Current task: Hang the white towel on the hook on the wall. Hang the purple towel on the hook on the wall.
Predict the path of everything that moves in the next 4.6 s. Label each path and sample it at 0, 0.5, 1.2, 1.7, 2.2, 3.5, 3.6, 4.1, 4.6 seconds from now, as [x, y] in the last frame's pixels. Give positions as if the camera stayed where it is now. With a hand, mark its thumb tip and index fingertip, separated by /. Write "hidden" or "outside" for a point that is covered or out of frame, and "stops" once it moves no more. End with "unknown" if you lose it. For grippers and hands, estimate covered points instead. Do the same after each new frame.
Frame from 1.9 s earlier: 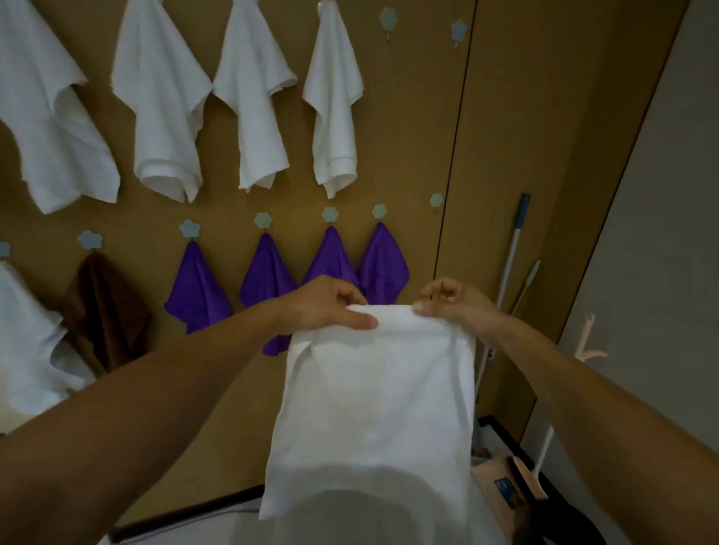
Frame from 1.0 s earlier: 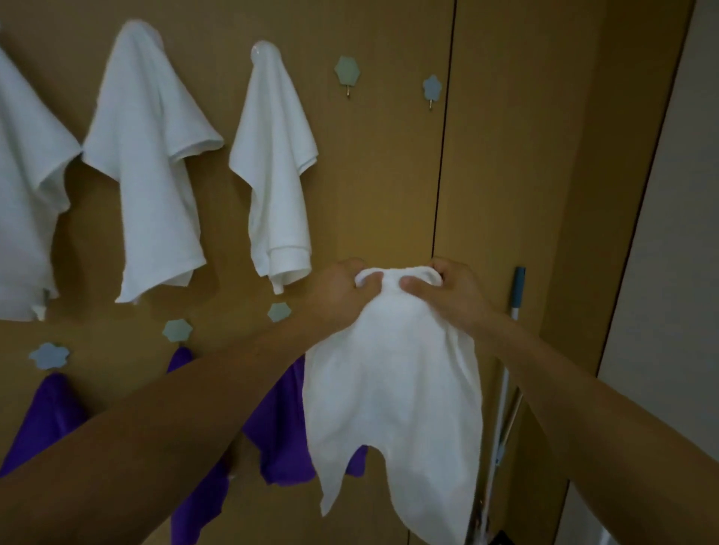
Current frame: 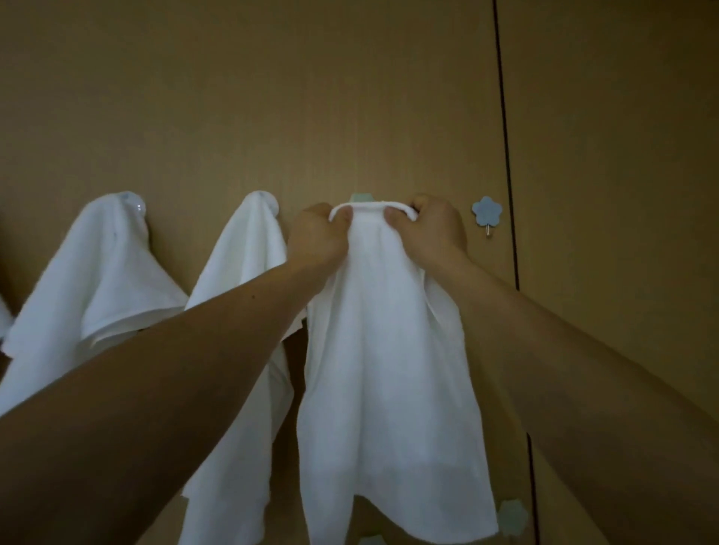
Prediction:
white towel: [388, 371] [384, 378] [388, 392] [378, 395] [388, 407] [308, 526] stops
left hand: [343, 204]/[343, 223] [349, 230]/[342, 246] [363, 241]/[351, 245] [353, 250]/[350, 256] [347, 276]/[338, 284] outside unknown
right hand: [390, 208]/[405, 226] [380, 234]/[397, 238] [376, 245]/[376, 244] [378, 250]/[384, 258] [386, 274]/[389, 288] unknown

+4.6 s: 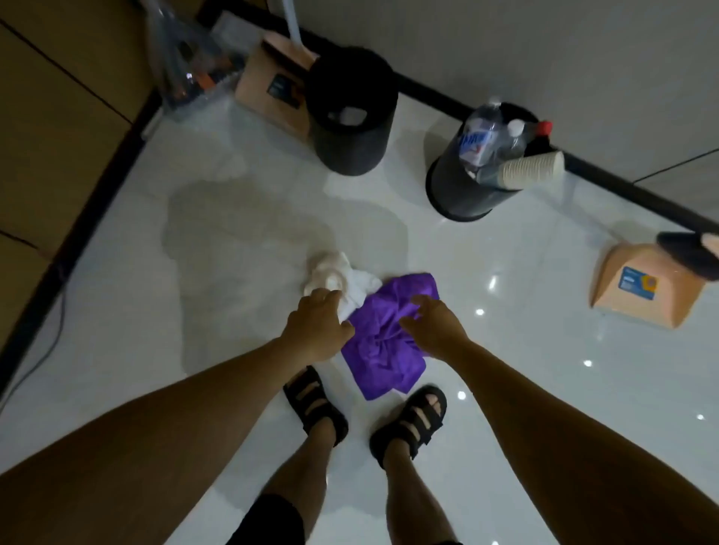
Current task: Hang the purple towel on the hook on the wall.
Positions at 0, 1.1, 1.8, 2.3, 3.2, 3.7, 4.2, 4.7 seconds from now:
purple towel: [385, 337] [420, 311] [53, 141] hidden hidden hidden hidden hidden
left hand: [351, 321]/[339, 295] [423, 343]/[412, 287] unknown
right hand: [402, 321]/[410, 300] [436, 274]/[428, 291] unknown

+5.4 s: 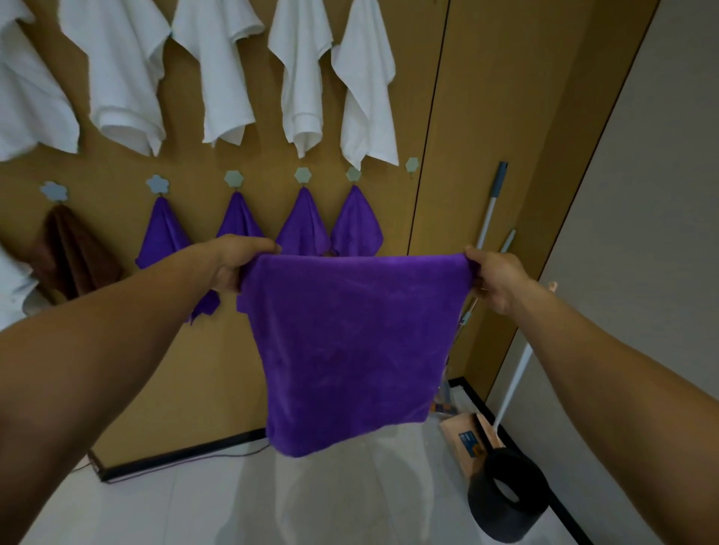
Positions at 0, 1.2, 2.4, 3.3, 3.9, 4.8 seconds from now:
purple towel: [351, 343] [372, 331] [447, 351] [425, 307] [402, 263] [427, 215]
left hand: [284, 254]/[281, 261] [277, 281]/[291, 271] [347, 290]/[364, 282] [348, 236]/[367, 237] [397, 204]/[388, 214] [417, 180]/[410, 186]
right hand: [463, 248]/[461, 257] [469, 253]/[473, 255] [529, 281]/[529, 283] [500, 231]/[495, 243] [434, 216]/[436, 221] [429, 177]/[429, 181]

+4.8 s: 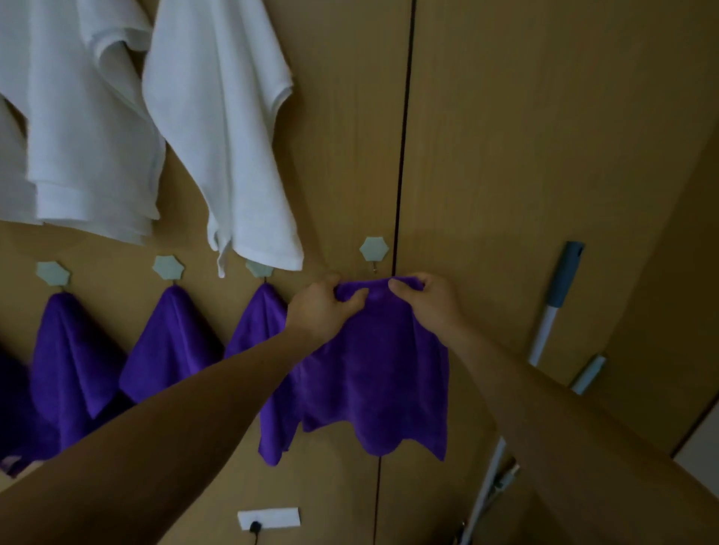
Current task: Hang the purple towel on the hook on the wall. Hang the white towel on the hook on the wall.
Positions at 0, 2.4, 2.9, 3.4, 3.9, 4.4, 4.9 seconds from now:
purple towel: [376, 360] [364, 349] stops
left hand: [362, 286]/[346, 299] [338, 395]/[327, 381] [292, 528]/[288, 483] outside outside outside outside

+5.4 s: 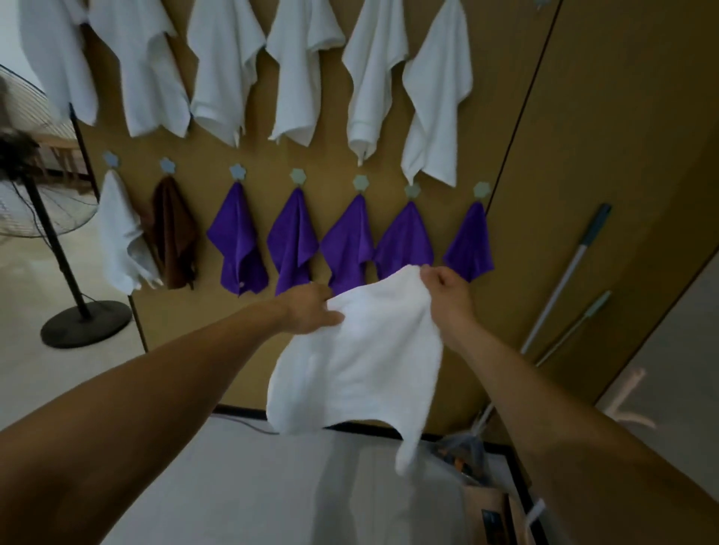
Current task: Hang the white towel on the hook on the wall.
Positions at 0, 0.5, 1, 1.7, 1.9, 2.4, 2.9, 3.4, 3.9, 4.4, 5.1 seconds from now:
white towel: [365, 360] [417, 413] [455, 374] [416, 321] [406, 296] [423, 326] [487, 303] [538, 275] [524, 196] [519, 116] [507, 110]
left hand: [345, 312]/[330, 309] [406, 236]/[403, 257] [487, 253]/[484, 259] [349, 201]/[343, 202] [332, 202]/[329, 201] [333, 224]/[327, 233] [417, 211]/[427, 208] [527, 189]/[504, 192] [541, 111]/[531, 119] [535, 9]/[528, 20] [527, 17]/[513, 13]
right hand: [424, 266]/[418, 284] [409, 309]/[433, 307] [477, 298]/[482, 285] [533, 270]/[532, 275] [533, 251]/[528, 258] [538, 252]/[544, 263] [581, 249]/[573, 241] [572, 195]/[597, 203] [554, 113]/[557, 117] [562, 15]/[563, 28] [552, 16]/[565, 11]

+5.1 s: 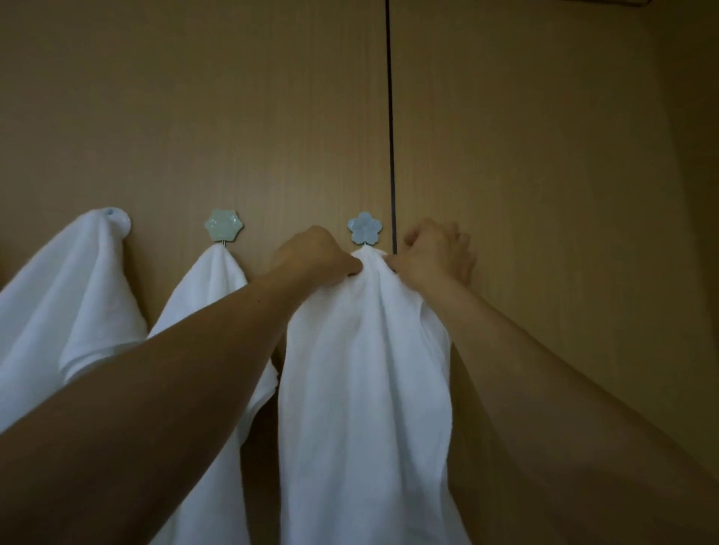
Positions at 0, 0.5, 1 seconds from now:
white towel: [368, 399] [373, 411] [354, 435]
left hand: [353, 262]/[329, 259] [372, 279]/[353, 268] [357, 291]/[356, 298]
right hand: [390, 256]/[405, 249] [375, 281]/[373, 264] [374, 293]/[380, 285]

